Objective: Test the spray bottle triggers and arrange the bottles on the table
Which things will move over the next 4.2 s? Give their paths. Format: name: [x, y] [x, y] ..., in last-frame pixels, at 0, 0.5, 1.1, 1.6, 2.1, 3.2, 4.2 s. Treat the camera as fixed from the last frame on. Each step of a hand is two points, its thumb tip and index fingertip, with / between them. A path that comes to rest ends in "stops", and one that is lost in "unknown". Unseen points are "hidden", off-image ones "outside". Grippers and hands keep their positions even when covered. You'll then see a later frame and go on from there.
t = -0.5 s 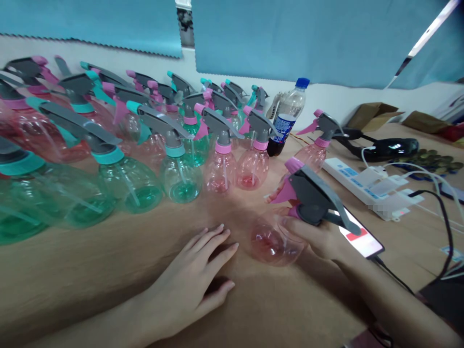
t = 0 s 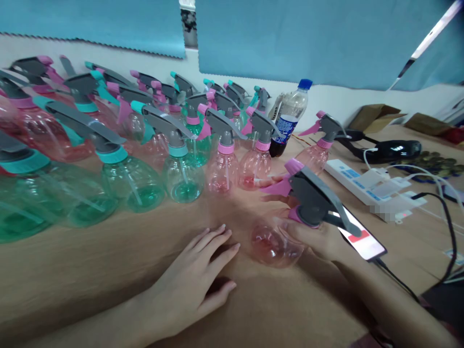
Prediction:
right hand: [276, 219]/[287, 234] [275, 219]/[291, 235] [273, 218]/[274, 227] [275, 218]/[263, 210] [276, 218]/[296, 230] [271, 218]/[267, 223] [274, 218]/[276, 221]

